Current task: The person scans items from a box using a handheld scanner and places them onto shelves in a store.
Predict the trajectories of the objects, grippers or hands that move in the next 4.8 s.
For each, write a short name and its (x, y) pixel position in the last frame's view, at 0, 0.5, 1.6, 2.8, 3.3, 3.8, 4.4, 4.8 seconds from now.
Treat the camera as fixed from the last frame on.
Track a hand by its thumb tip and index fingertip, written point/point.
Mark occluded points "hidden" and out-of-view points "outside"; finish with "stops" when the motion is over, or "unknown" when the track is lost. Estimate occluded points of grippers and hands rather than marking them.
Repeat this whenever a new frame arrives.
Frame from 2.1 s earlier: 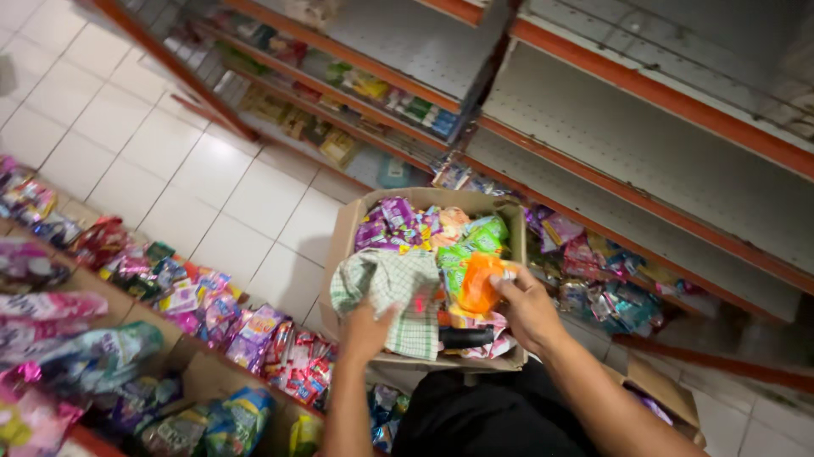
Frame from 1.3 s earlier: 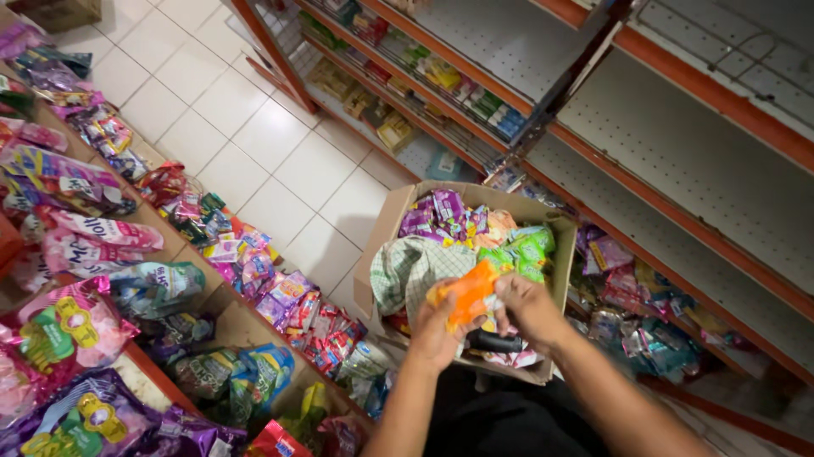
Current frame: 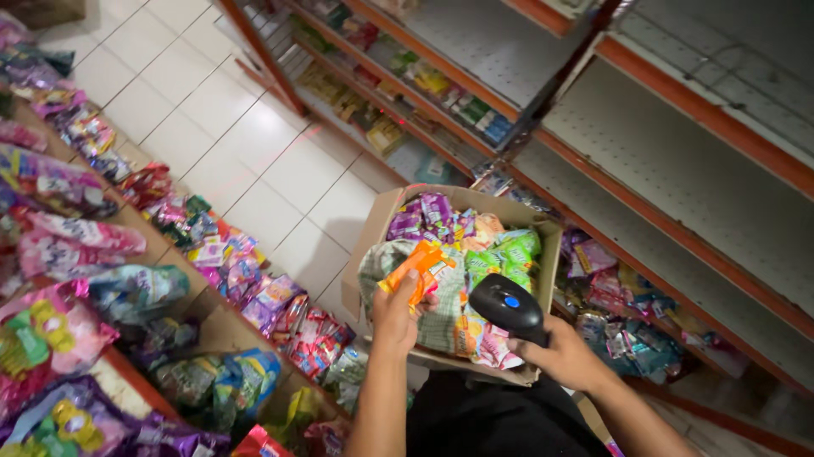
orange soap packet: (417, 270) (431, 262) (552, 277) outside outside hidden hidden hidden
green and white checked cloth: (426, 298) (426, 298) (426, 298) (426, 298) (426, 298) (426, 298) (426, 298) (407, 275)
black handheld barcode scanner: (509, 308) (506, 297) (532, 346) (532, 346) (532, 346) (532, 346) (532, 346) (500, 272)
left hand: (412, 274)/(421, 265) (429, 266)/(432, 260) (525, 307)/(530, 281) (740, 402)/(738, 393) (659, 376)/(659, 371) (654, 381)/(645, 371) (425, 335)/(416, 331) (426, 309)/(411, 306)
right hand: (509, 345)/(508, 338) (507, 336)/(505, 320) (544, 299)/(542, 273) outside outside outside (469, 348)/(478, 312) (508, 308)/(516, 291)

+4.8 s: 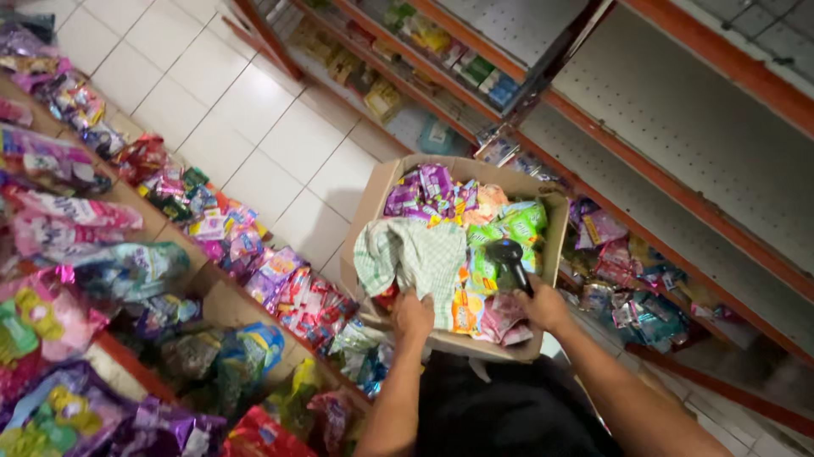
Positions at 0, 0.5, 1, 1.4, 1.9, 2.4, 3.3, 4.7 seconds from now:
orange soap packet: (464, 311) (464, 311) (501, 319) (529, 306) (469, 293) (491, 292) (535, 291) (409, 269)
green and white checked cloth: (410, 263) (394, 287) (450, 318) (500, 353) (534, 325) (524, 301) (538, 331) (506, 286)
black handheld barcode scanner: (509, 263) (540, 255) stops
left hand: (430, 297)/(414, 293) (358, 277)/(365, 274) (468, 329)/(477, 313) (518, 314)/(520, 295) (473, 304)/(474, 272) (502, 273)/(496, 258) (508, 270)/(510, 264) (381, 284)/(403, 244)
right hand: (515, 296)/(524, 278) (466, 324)/(471, 293) (496, 333)/(483, 307) (524, 327)/(513, 285) (589, 295)/(566, 289) (530, 270)/(521, 257) (530, 283)/(508, 263) (506, 259)/(511, 243)

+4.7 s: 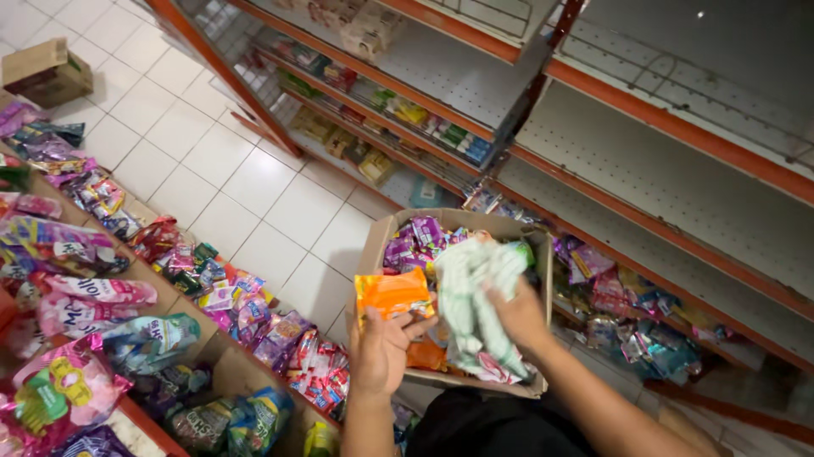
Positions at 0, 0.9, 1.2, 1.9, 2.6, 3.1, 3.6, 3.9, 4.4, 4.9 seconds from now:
orange soap packet: (393, 294) (442, 315) (456, 326) (408, 357) (406, 347) (434, 308) (444, 299) (432, 296) (438, 303) (658, 336)
green and white checked cloth: (481, 302) (424, 326) stops
black handheld barcode scanner: (516, 277) (516, 277) (516, 277) (516, 281) (521, 291) (549, 292) (523, 314) (508, 305) (475, 335) (512, 324)
left hand: (368, 309)/(386, 274) (422, 307)/(434, 297) (438, 323)/(450, 308) (396, 359)/(410, 334) (405, 334)/(409, 319) (439, 292)/(443, 288) (449, 280)/(451, 279) (430, 276)/(435, 269) (422, 283)/(427, 264) (628, 327)/(630, 303)
right hand: (484, 284)/(488, 271) (480, 312)/(472, 308) (481, 302)/(478, 307) (505, 300)/(532, 290) (515, 320)/(520, 302) (546, 342)/(542, 308) (536, 355)/(522, 319) (519, 341)/(514, 323) (491, 344)/(501, 296) (669, 356)/(642, 349)

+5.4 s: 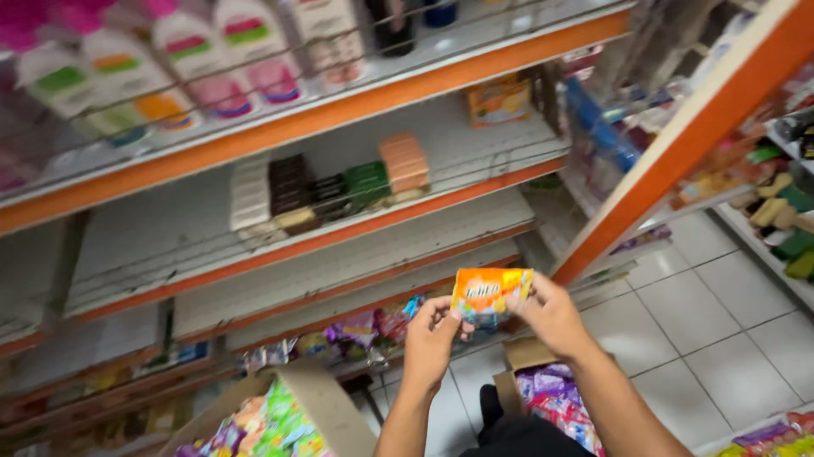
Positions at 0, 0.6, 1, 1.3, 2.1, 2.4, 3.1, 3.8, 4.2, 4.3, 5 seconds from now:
orange soap packet: (491, 292) (500, 109) (501, 110) (495, 113) hidden hidden hidden hidden hidden hidden hidden
left hand: (456, 313)/(459, 305) (464, 326)/(467, 318) (460, 334)/(464, 330) (458, 341)/(461, 339) outside outside outside outside outside outside outside
right hand: (507, 297)/(503, 283) (504, 116)/(521, 69) (501, 123)/(512, 80) (500, 123)/(513, 78) outside outside/(346, 454) outside/(371, 455) outside/(336, 430) outside/(328, 424) outside/(328, 425) outside

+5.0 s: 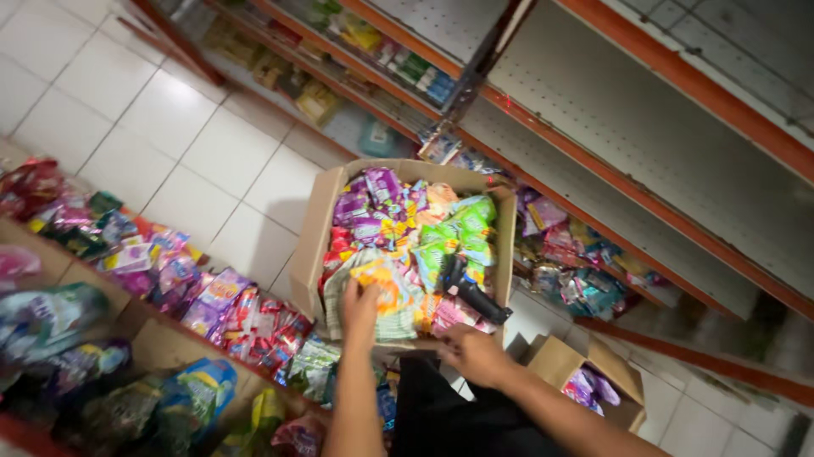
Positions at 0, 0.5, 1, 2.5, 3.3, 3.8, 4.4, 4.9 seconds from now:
orange soap packet: (379, 286) (324, 352) hidden (412, 291) (385, 269) (439, 314) (396, 267) (332, 306)
green and white checked cloth: (369, 302) (354, 281) (384, 283) (409, 337) (382, 367) (448, 326) (435, 411) (386, 425)
left hand: (375, 284)/(372, 274) (305, 334)/(311, 324) (396, 260)/(428, 251) (428, 282)/(427, 258) (389, 271)/(412, 257) (430, 276)/(453, 260) (383, 266)/(386, 249) (295, 289)/(318, 276)
right hand: (440, 351)/(441, 333) (377, 309)/(385, 306) (420, 286)/(428, 247) (438, 261)/(434, 279) (406, 320)/(426, 257) (445, 246)/(448, 244) (423, 291)/(403, 297) (374, 301)/(377, 279)

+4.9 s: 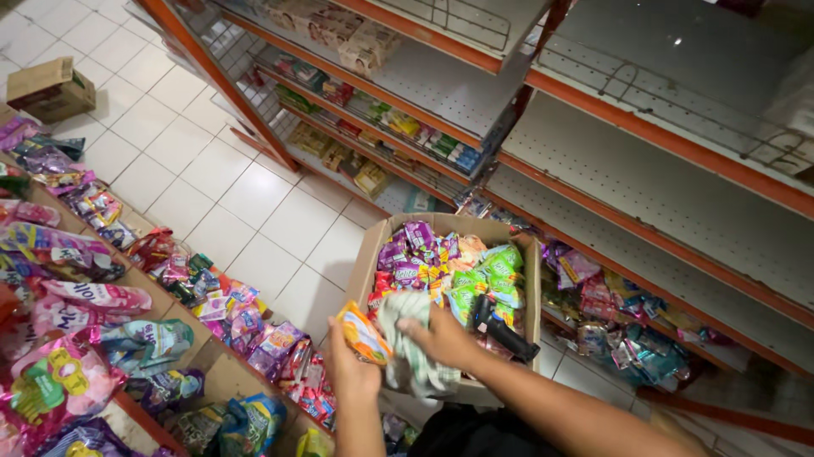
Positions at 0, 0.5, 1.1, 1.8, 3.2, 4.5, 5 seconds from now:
orange soap packet: (364, 334) (358, 358) (411, 331) (419, 299) (386, 296) (387, 298) (406, 304)
green and white checked cloth: (413, 343) (421, 312) stops
black handheld barcode scanner: (500, 328) (483, 317) (499, 332) (474, 343) (457, 323) (467, 318) (576, 237)
left hand: (333, 318)/(352, 309) (324, 334)/(359, 315) (380, 305)/(426, 297) (395, 295)/(400, 282) (377, 305)/(362, 290) (373, 298)/(366, 285) (391, 305)/(387, 295)
right hand: (401, 325)/(404, 311) (491, 343)/(505, 309) (501, 350)/(499, 342) (480, 386)/(478, 380) (465, 363)/(463, 357) (468, 332)/(482, 322) (571, 266)/(589, 250)

